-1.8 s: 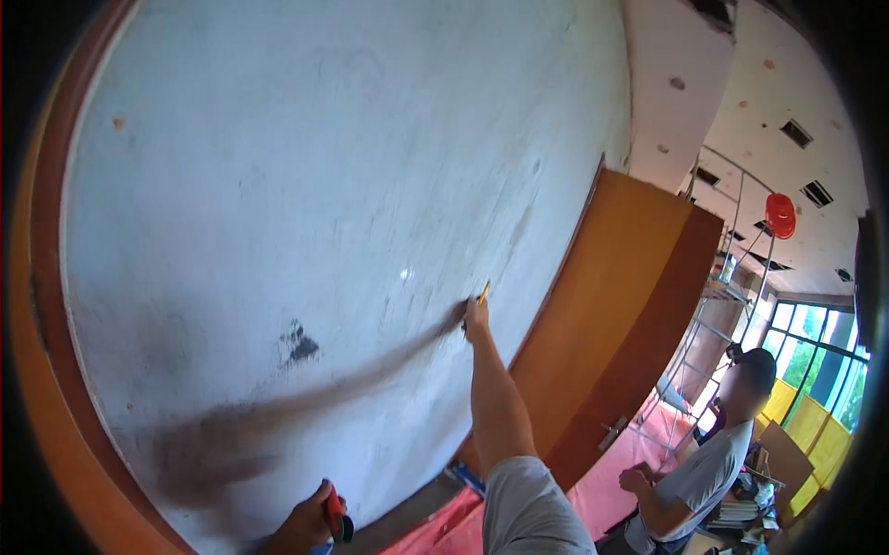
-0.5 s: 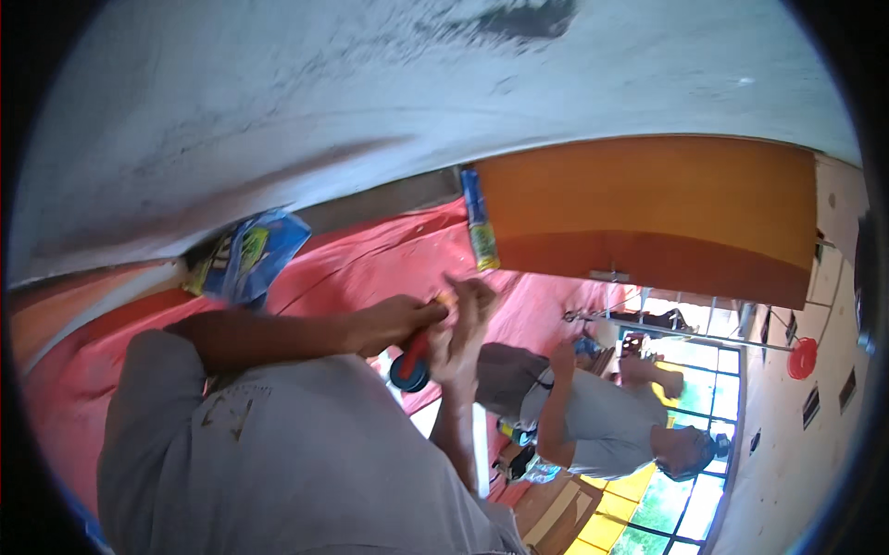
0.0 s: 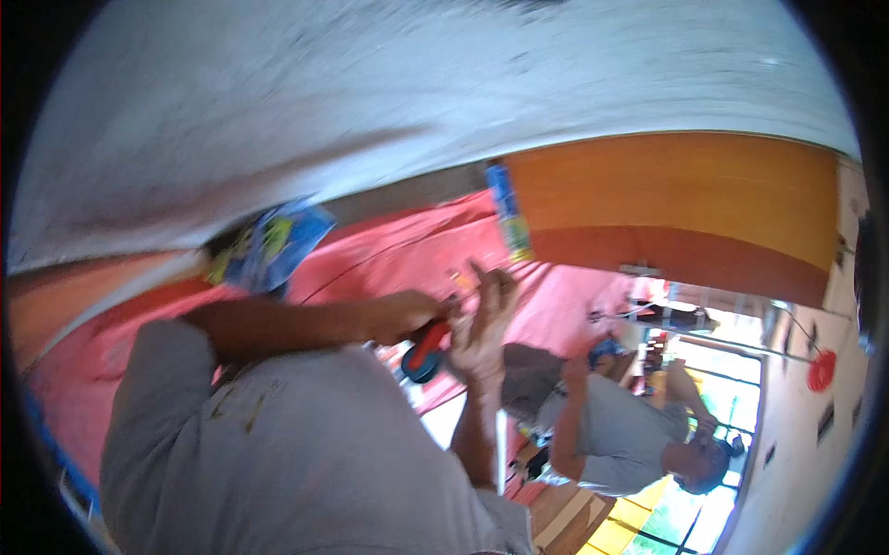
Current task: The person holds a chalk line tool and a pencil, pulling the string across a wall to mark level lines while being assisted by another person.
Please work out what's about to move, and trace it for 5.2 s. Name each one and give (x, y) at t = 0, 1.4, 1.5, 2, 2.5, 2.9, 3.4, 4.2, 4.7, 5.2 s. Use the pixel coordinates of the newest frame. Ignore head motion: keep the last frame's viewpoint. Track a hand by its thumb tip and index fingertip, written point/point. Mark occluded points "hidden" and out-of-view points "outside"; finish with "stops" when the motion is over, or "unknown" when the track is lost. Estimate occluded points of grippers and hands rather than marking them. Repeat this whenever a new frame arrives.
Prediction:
red and blue chalk line reel: (426, 350) (413, 364) (417, 363) (406, 370) (395, 377) (399, 386) (398, 351) (486, 336) (498, 334) (528, 319)
yellow pencil: (460, 283) (455, 313) (471, 315) (399, 366) (427, 334) (433, 318) (438, 290) (517, 290) (528, 291) (565, 291)
left hand: (454, 300)/(447, 323) (426, 317)/(430, 324) (430, 328)/(436, 331) (407, 347)/(422, 339) (401, 343)/(416, 334) (404, 362)/(420, 356) (408, 318)/(419, 313) (492, 301)/(497, 293) (501, 308)/(502, 307) (530, 309)/(526, 311)
right hand: (444, 319)/(462, 269) (434, 358)/(465, 303) (446, 357)/(477, 301) (422, 405)/(427, 325) (410, 378)/(437, 312) (413, 360)/(448, 305) (424, 333)/(451, 271) (520, 332)/(512, 274) (528, 319)/(532, 278) (558, 304)/(560, 279)

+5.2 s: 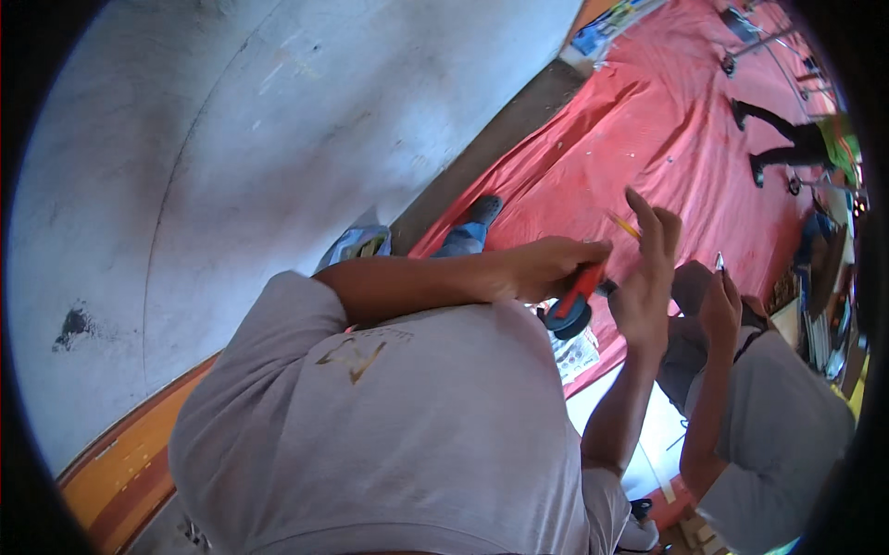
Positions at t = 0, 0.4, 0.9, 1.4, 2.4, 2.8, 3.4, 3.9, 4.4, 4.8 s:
red and blue chalk line reel: (575, 301) (578, 238) (592, 187) (616, 171) hidden hidden hidden (654, 196) (677, 227) (679, 213)
yellow pencil: (626, 228) (596, 155) (574, 138) (610, 94) (600, 101) (645, 101) (651, 93) (700, 114) (762, 169) (738, 135)
left hand: (601, 268)/(604, 269) (606, 196)/(608, 225) (614, 193)/(626, 184) (640, 176)/(650, 164) (661, 150)/(657, 125) (685, 156)/(688, 164) (686, 156)/(685, 171) (690, 173)/(688, 183) (687, 200)/(686, 207) (677, 203)/(684, 204)
right hand: (598, 272)/(620, 199) (588, 189)/(588, 138) (604, 157)/(582, 113) (612, 114)/(613, 91) (643, 128)/(606, 73) (658, 139)/(662, 83) (671, 138)/(670, 83) (691, 145)/(708, 107) (743, 187)/(754, 156) (731, 171)/(729, 125)

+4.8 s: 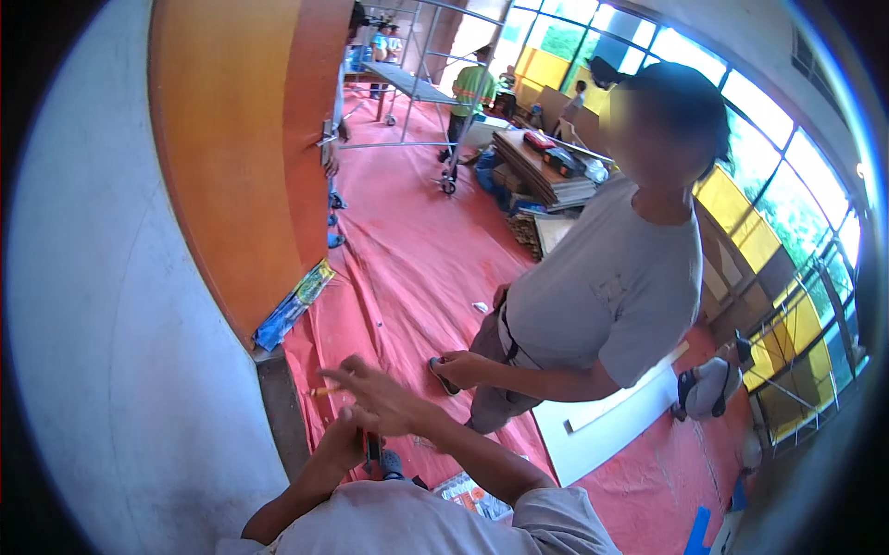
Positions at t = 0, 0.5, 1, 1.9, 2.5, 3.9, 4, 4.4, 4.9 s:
red and blue chalk line reel: (372, 451) (380, 416) (387, 384) (333, 295) hidden (294, 196) (296, 190) (296, 168) (304, 142)
yellow pencil: (325, 390) (327, 408) (342, 348) (288, 251) (285, 239) (265, 175) (266, 167) (268, 147) (285, 124)
left hand: (372, 431)/(378, 418) (367, 393)/(373, 384) (374, 371)/(375, 362) (324, 282)/(329, 280) (306, 258)/(310, 256) (277, 188)/(288, 192) (280, 185)/(291, 189) (282, 165)/(287, 169) (291, 141)/(293, 144)
right hand: (342, 428)/(321, 381) (350, 414)/(316, 383) (362, 373)/(335, 340) (297, 260)/(287, 245) (301, 235)/(278, 235) (275, 178)/(263, 174) (274, 169)/(264, 167) (276, 147)/(267, 146) (292, 124)/(280, 124)

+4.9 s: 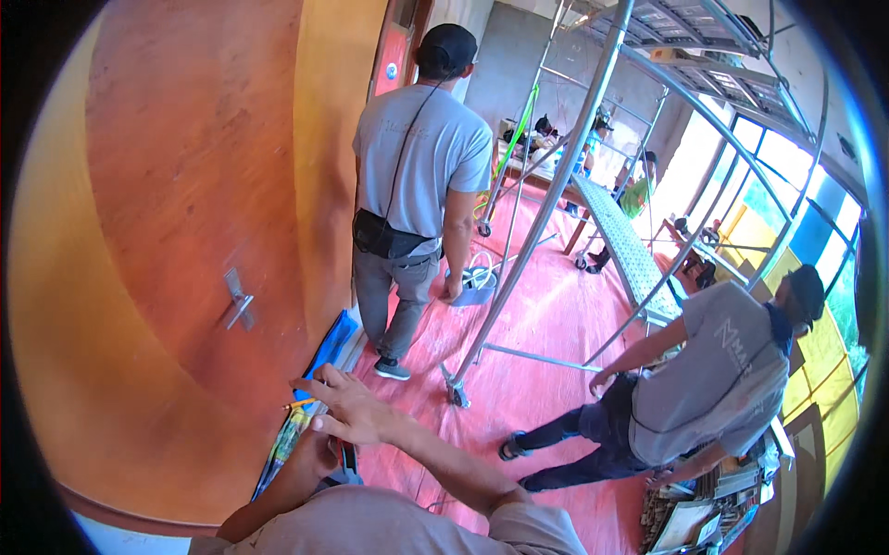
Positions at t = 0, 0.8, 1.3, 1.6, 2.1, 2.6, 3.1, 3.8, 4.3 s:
red and blue chalk line reel: (347, 455) (375, 293) (388, 252) (405, 223) (418, 198) (421, 182) (425, 172) stops
yellow pencil: (301, 402) (344, 250) (361, 213) (380, 193) (394, 176) (400, 155) (416, 145) (446, 152) (449, 156)
left hand: (334, 409)/(346, 403) (377, 280)/(385, 281) (382, 236)/(388, 241) (400, 219)/(402, 218) (410, 194)/(412, 195) (413, 179)/(421, 182) (415, 175)/(419, 178) (422, 165)/(428, 173) (425, 166)/(433, 173)
right hand: (311, 430)/(298, 383) (348, 263)/(348, 243) (366, 219)/(362, 206) (393, 193)/(375, 189) (403, 179)/(391, 175) (408, 156)/(401, 152) (420, 146)/(413, 145) (450, 151)/(445, 154) (450, 156)/(449, 157)

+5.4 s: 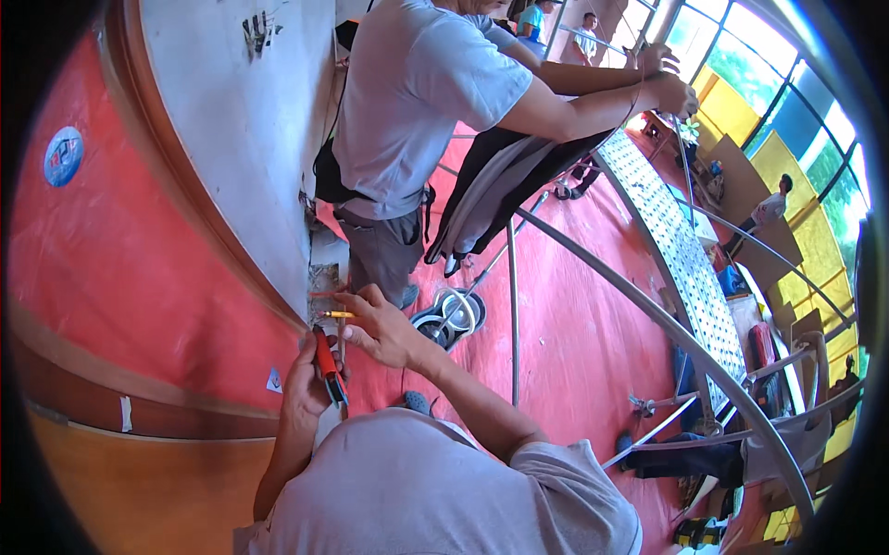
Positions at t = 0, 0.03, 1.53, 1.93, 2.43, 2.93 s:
red and blue chalk line reel: (329, 366) (330, 367) (325, 355) (300, 338) (290, 358) (305, 339)
yellow pencil: (339, 314) (340, 315) (348, 302) (355, 265) (339, 286) (381, 284)
left hand: (305, 333)/(331, 339) (306, 333)/(332, 340) (296, 319)/(320, 322) (277, 298)/(303, 296) (263, 316)/(288, 312) (283, 304)/(296, 307)
right hand: (344, 335)/(341, 294) (345, 336)/(342, 295) (350, 316)/(342, 285) (341, 280)/(332, 273) (331, 300)/(325, 292) (366, 297)/(363, 283)

